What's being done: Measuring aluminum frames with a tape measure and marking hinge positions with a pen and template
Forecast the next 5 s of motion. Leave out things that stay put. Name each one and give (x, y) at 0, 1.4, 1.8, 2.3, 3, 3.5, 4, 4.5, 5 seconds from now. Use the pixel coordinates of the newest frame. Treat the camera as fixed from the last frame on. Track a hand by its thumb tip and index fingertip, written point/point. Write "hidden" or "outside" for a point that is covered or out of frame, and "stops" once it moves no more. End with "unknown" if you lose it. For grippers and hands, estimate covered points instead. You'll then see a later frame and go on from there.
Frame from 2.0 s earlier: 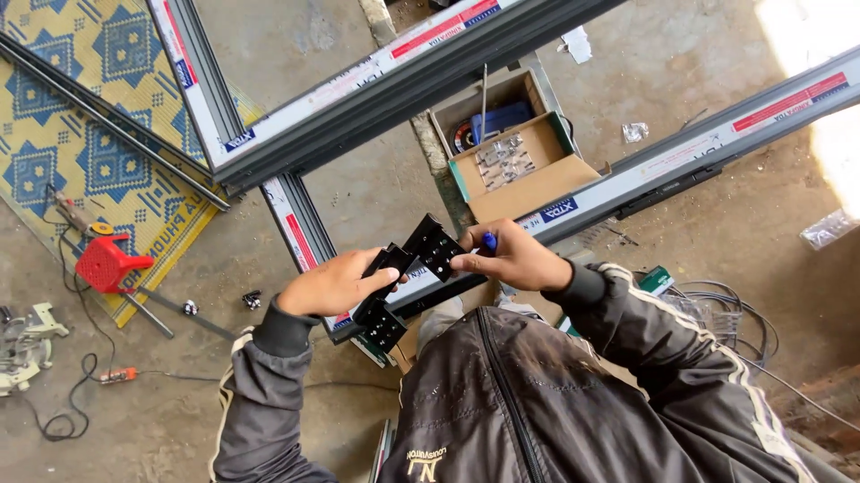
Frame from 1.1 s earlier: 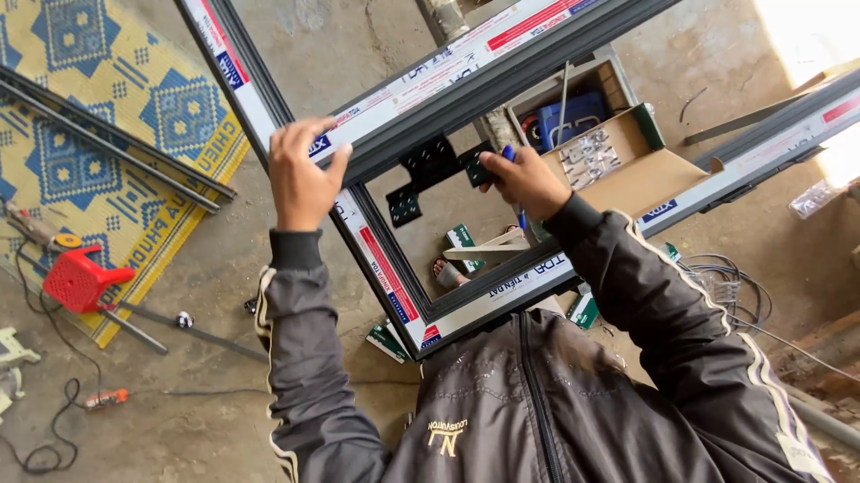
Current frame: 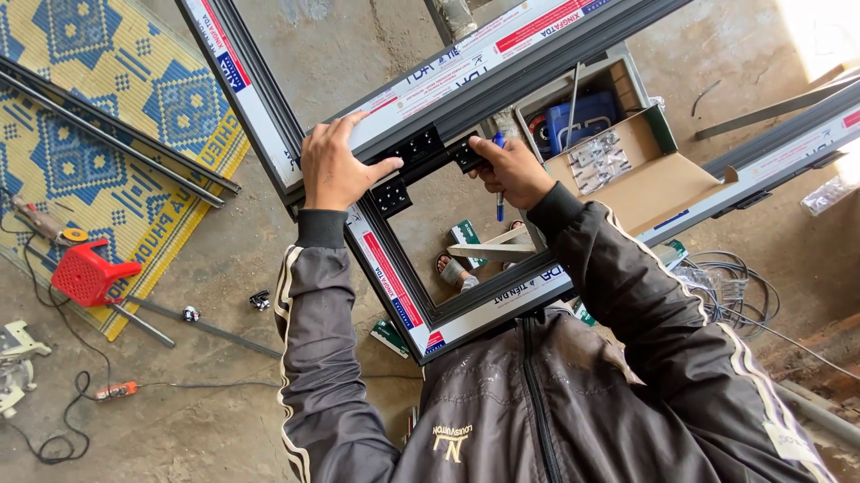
black metal door hinge: (422, 164) (438, 154) (436, 153) (424, 159) (424, 159) (420, 169) (420, 174) (414, 173) (407, 178)
blue and white pen: (500, 172) (516, 170) (543, 180) (583, 181) (545, 128) (522, 142) (519, 150) (516, 149) (524, 144)
small blue pen cap: (500, 211) (508, 207) (535, 223) (521, 202) (428, 263) (427, 188) (429, 189) (426, 188) (421, 206)
left hand: (395, 161)/(364, 115) (420, 146)/(381, 118) (426, 147)/(396, 109) (521, 222)/(500, 185) (445, 256)/(456, 280) (463, 161)/(440, 181) (463, 166)/(440, 183) (463, 164)/(439, 181) (440, 190)/(436, 199)
right hand: (472, 139)/(471, 160) (493, 132)/(504, 149) (516, 146)/(506, 155) (585, 148)/(548, 189) (505, 144)/(496, 136) (483, 143)/(485, 140) (482, 144)/(486, 145) (480, 144)/(483, 146) (484, 127)/(481, 130)

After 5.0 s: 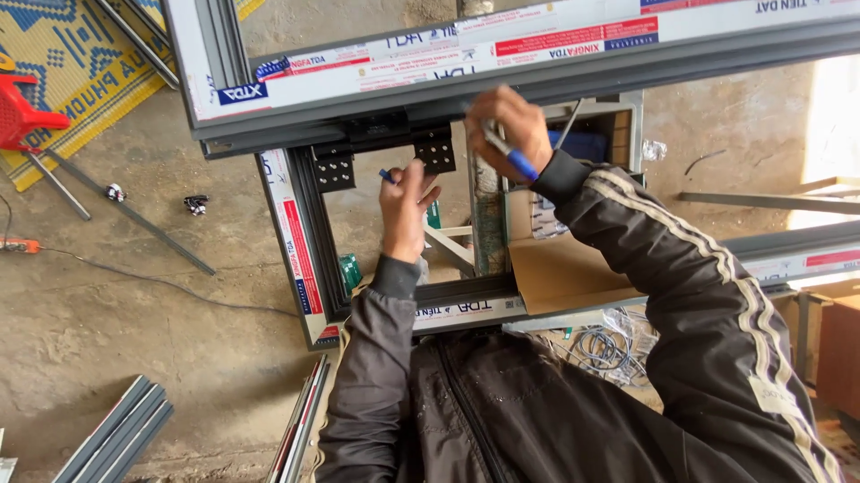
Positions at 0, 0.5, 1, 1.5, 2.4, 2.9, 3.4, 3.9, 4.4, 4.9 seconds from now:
black metal door hinge: (380, 141) (381, 124) (358, 128) (568, 132) (560, 85) (598, 88) (601, 91) (628, 84) (629, 81) (587, 90)
blue and white pen: (509, 154) (459, 170) (416, 162) (637, 173) (618, 127) (668, 126) (675, 129) (709, 121) (718, 118) (765, 93)
small blue pen cap: (386, 176) (330, 194) (308, 174) (384, 160) (511, 137) hidden hidden hidden hidden hidden
left hand: (410, 166)/(405, 174) (323, 164)/(337, 162) (315, 148)/(327, 156) (514, 143)/(524, 152) (515, 104)/(523, 110) (560, 105)/(564, 122) (562, 112)/(564, 126) (585, 107)/(585, 123) (585, 102)/(586, 118) (572, 107)/(569, 120)
right hand: (476, 120)/(472, 123) (463, 161)/(439, 118) (425, 139)/(421, 129) (639, 151)/(628, 130) (622, 114)/(616, 89) (659, 111)/(654, 90) (667, 111)/(662, 93) (694, 105)/(690, 87) (694, 109)/(702, 81) (733, 71)/(717, 68)

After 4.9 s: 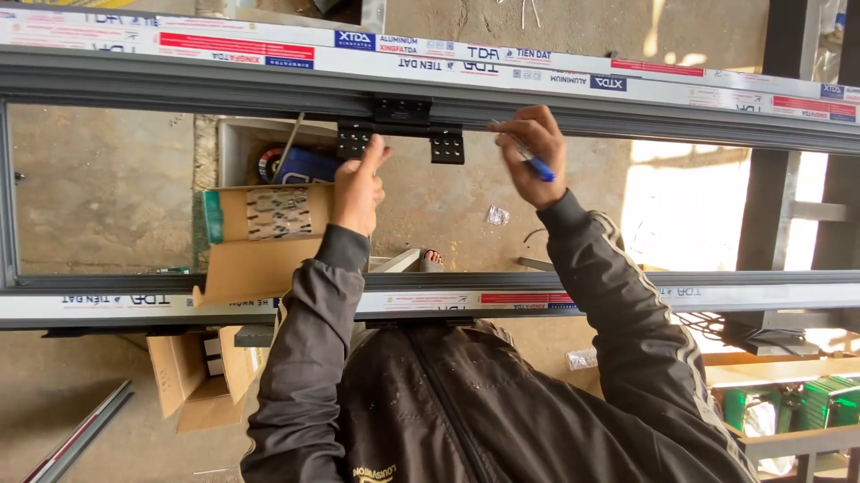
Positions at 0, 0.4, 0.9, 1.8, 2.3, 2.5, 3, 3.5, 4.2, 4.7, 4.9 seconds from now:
black metal door hinge: (400, 127) (389, 135) (392, 137) (384, 134) (392, 138) (396, 158) (595, 438) outside (779, 364) (782, 227) (786, 219)
blue and white pen: (527, 156) (486, 162) (487, 162) (489, 184) (438, 166) (441, 199) outside outside (857, 434) (846, 244) (840, 230)
small blue pen cap: hidden hidden (414, 174) hidden hidden hidden hidden hidden (658, 340) hidden hidden
left hand: (381, 137)/(388, 152) (444, 147)/(415, 129) (444, 155)/(417, 131) (364, 155)/(371, 165) (344, 134)/(351, 142) (348, 152)/(352, 156) (548, 377)/(544, 379) (637, 472)/(640, 443) (673, 323)/(672, 325) (717, 219)/(706, 218) (736, 214)/(724, 215)
right hand: (503, 132)/(494, 128) (464, 145)/(465, 141) (467, 144)/(466, 145) (484, 163)/(468, 152) (449, 160)/(441, 146) (456, 188)/(447, 173) outside/(588, 472) outside (849, 411)/(808, 427) (838, 238)/(802, 245) (832, 223)/(799, 231)

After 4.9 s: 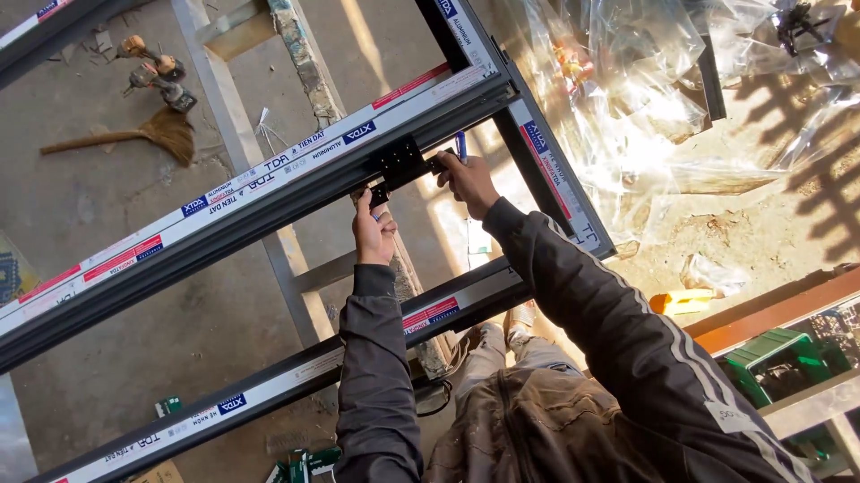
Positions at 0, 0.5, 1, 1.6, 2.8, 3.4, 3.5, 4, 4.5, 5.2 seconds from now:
black metal door hinge: (402, 172) (395, 153) (406, 133) (408, 126) (361, 171) (356, 168) (357, 168) (360, 165) (394, 147) (752, 4)
blue and white pen: (462, 152) (455, 134) (465, 127) (467, 124) (334, 183) (333, 180) (331, 179) (331, 174) (620, 137) outside
small blue pen cap: hidden hidden (380, 185) hidden (349, 198) hidden hidden hidden hidden (726, 24)
left hand: (371, 190)/(379, 192) (365, 178)/(368, 175) (373, 161)/(369, 153) (377, 153)/(377, 146) (360, 191)/(357, 185) (356, 192)/(352, 183) (356, 192)/(353, 183) (358, 187)/(356, 183) (373, 166)/(373, 171) outside
right hand: (439, 153)/(435, 171) (432, 136)/(432, 159) (443, 129)/(447, 148) (445, 128)/(445, 146) (320, 190)/(318, 187) (318, 187)/(317, 185) (318, 187)/(316, 185) (316, 172)/(315, 170) (608, 117)/(598, 119) outside

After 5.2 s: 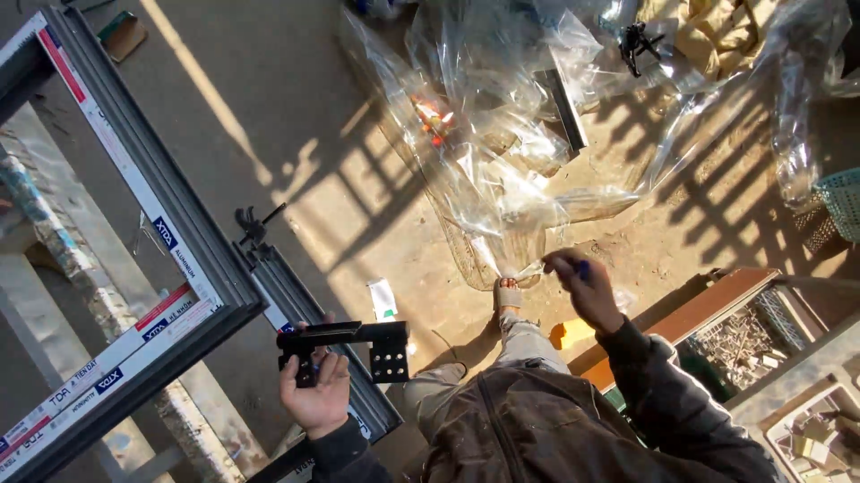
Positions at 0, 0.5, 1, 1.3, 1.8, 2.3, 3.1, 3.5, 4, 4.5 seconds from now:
black metal door hinge: (343, 342) (370, 199) outside outside outside outside outside outside outside outside
blue and white pen: (576, 270) (458, 183) outside outside outside outside outside outside outside outside
small blue pen cap: (316, 374) (232, 168) (168, 12) outside hidden hidden hidden hidden hidden hidden
left hand: (293, 361)/(298, 326) (331, 227)/(321, 196) outside outside outside outside outside outside outside outside
right hand: (557, 260)/(543, 266) (416, 195)/(433, 201) outside outside outside outside outside outside outside outside

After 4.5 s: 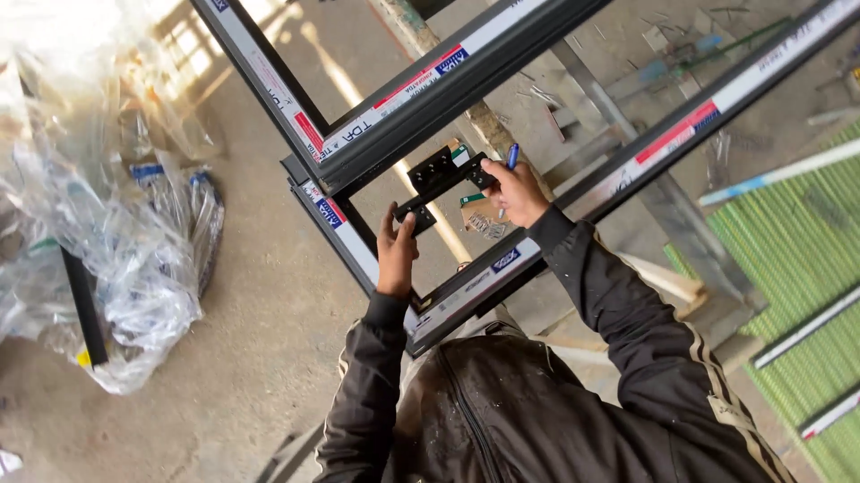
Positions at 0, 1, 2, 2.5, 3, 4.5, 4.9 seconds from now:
black metal door hinge: (441, 184) (445, 102) (446, 102) (445, 103) (447, 97) (527, 278) (666, 482)
blue and white pen: (509, 172) (504, 89) (530, 54) (519, 60) (519, 57) outside outside
left hand: (407, 219)/(396, 210) (423, 137)/(403, 143) (430, 132)/(412, 134) (428, 133)/(422, 131) (431, 127)/(429, 127) (483, 303)/(488, 308) (629, 474)/(643, 468)
right hand: (482, 163)/(488, 181) (484, 83)/(488, 96) (505, 56)/(501, 47) (496, 60)/(495, 60) (498, 57)/(497, 58) outside/(855, 411) outside

